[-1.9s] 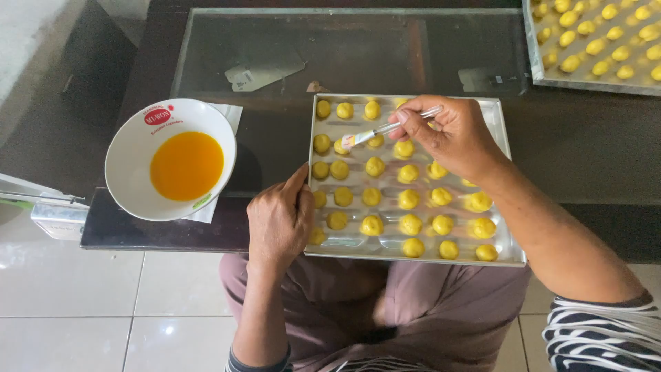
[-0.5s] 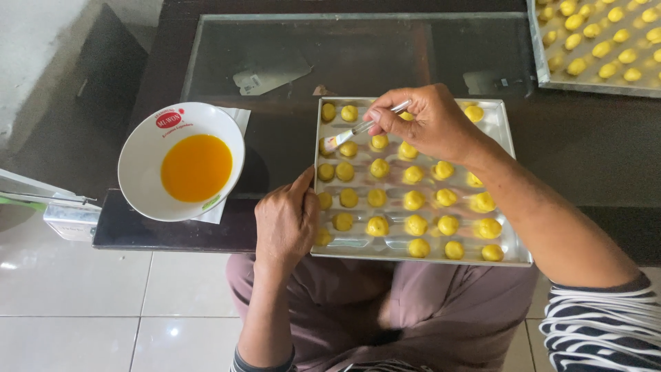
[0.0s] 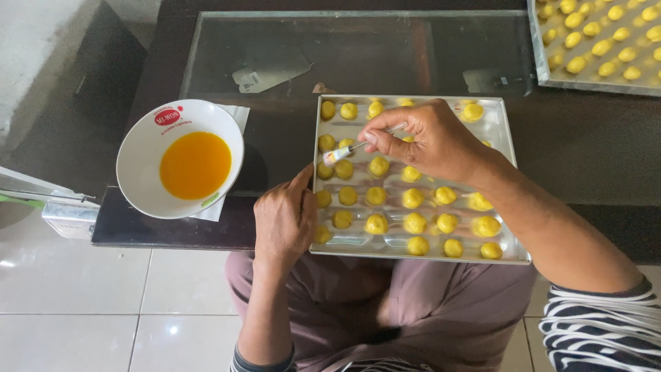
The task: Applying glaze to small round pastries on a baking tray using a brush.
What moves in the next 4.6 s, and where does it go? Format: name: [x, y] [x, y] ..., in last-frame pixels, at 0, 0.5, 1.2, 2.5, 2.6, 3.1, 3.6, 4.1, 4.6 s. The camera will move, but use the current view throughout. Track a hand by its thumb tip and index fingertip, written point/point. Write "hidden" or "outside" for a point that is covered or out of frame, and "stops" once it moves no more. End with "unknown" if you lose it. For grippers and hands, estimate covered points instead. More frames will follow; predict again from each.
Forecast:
small pastry brush with clear handle: [366, 143] [363, 175] [372, 195] [392, 138] [389, 124] [398, 97] [418, 85] [417, 92] [412, 118]
right hand: [372, 138]/[365, 141] [367, 173]/[359, 176] [375, 190]/[374, 198] [393, 127]/[391, 141] [394, 110]/[387, 123] [404, 88]/[397, 94] [424, 79]/[419, 82] [423, 87]/[419, 88] [415, 106]/[415, 123]

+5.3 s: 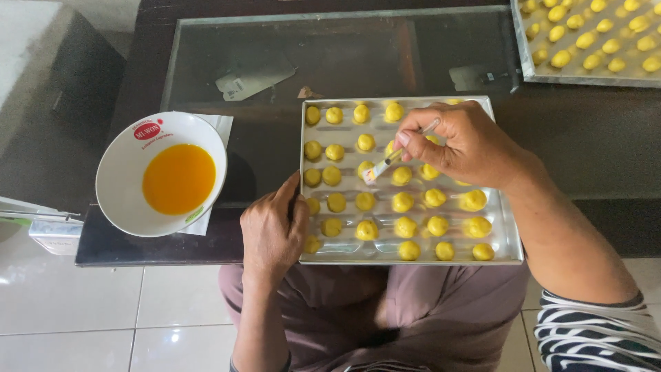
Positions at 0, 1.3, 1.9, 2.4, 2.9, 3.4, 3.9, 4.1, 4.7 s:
small pastry brush with clear handle: [402, 149] [431, 216] [440, 192] [438, 145] [437, 119] [432, 96] [462, 88] [455, 90] [489, 88]
right hand: [402, 141]/[406, 155] [432, 222]/[424, 212] [442, 195]/[435, 179] [433, 139]/[434, 133] [438, 108]/[440, 111] [435, 89]/[433, 88] [468, 69]/[467, 79] [458, 77]/[458, 88] [494, 62]/[495, 75]

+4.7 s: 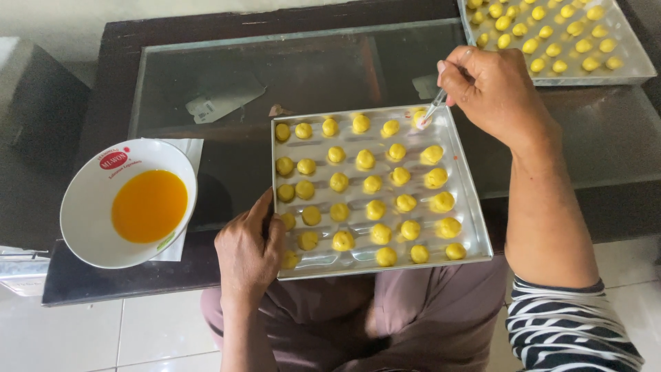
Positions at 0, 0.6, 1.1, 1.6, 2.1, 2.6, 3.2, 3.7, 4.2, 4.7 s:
small pastry brush with clear handle: [442, 95] [439, 94] [419, 121] [452, 122] [460, 139] [459, 136] [438, 142] [433, 164] [469, 160] [469, 187]
right hand: [443, 71]/[446, 82] [443, 67]/[446, 79] [421, 114]/[418, 111] [457, 105]/[453, 109] [457, 129]/[458, 127] [458, 129]/[455, 122] [441, 141]/[434, 134] [437, 168]/[430, 156] [477, 158]/[464, 146] [478, 195]/[462, 178]

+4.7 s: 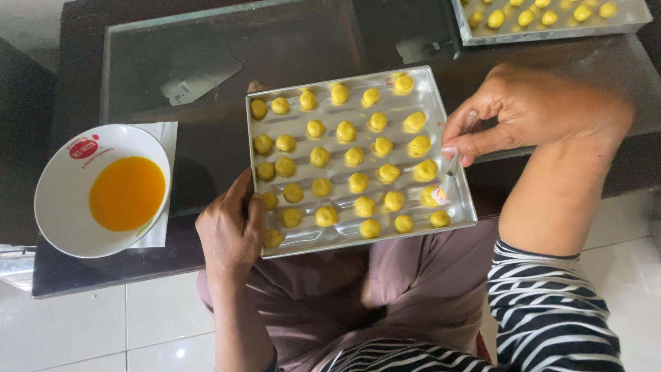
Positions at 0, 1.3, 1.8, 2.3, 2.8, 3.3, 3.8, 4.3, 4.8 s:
small pastry brush with clear handle: [455, 156] [419, 168] [422, 152] [420, 130] [417, 96] [413, 72] [400, 63] [383, 75] [373, 75]
right hand: [464, 164]/[449, 148] [428, 173]/[415, 164] [429, 153]/[419, 143] [424, 129]/[416, 120] [421, 87]/[418, 84] [417, 61]/[414, 62] [405, 50]/[401, 53] [382, 59]/[384, 77] [374, 61]/[377, 76]

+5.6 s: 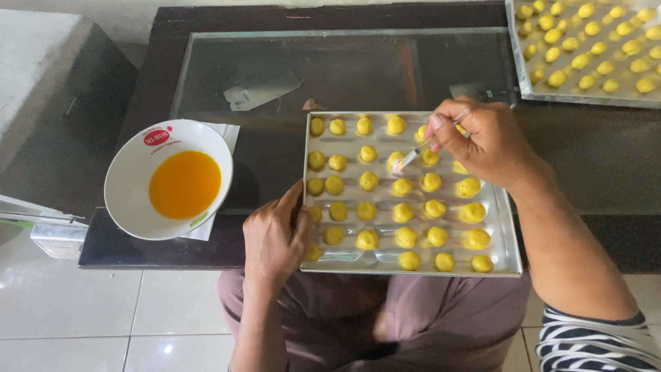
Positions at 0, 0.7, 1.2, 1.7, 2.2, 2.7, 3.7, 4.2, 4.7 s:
small pastry brush with clear handle: [431, 139] [435, 127] [435, 135] [423, 126] [434, 137] [424, 148] [435, 162] [424, 173] [433, 202]
right hand: [434, 124]/[434, 132] [432, 118]/[437, 116] [434, 121]/[439, 135] [416, 113]/[423, 128] [424, 120]/[432, 135] [415, 135]/[424, 151] [426, 147]/[430, 149] [410, 166]/[419, 166] [416, 199]/[425, 198]

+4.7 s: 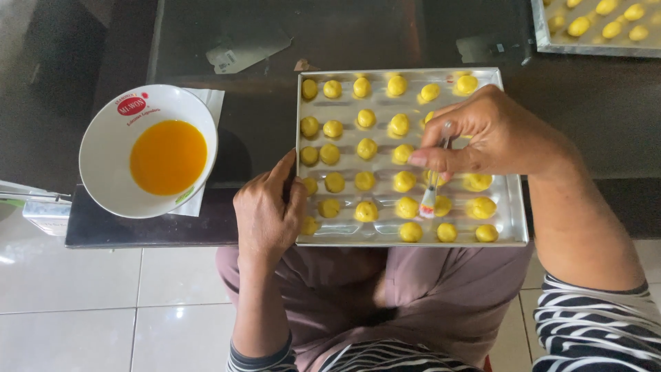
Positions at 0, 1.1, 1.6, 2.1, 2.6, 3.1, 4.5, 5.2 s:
small pastry brush with clear handle: [437, 170] [441, 194] [414, 192] [404, 176] [407, 151] [411, 154] [412, 115] [407, 84]
right hand: [418, 167]/[428, 167] [422, 197]/[440, 195] [408, 206]/[407, 193] [390, 174]/[406, 179] [404, 138]/[410, 155] [402, 140]/[413, 156] [408, 107]/[417, 121] [408, 72]/[413, 90]

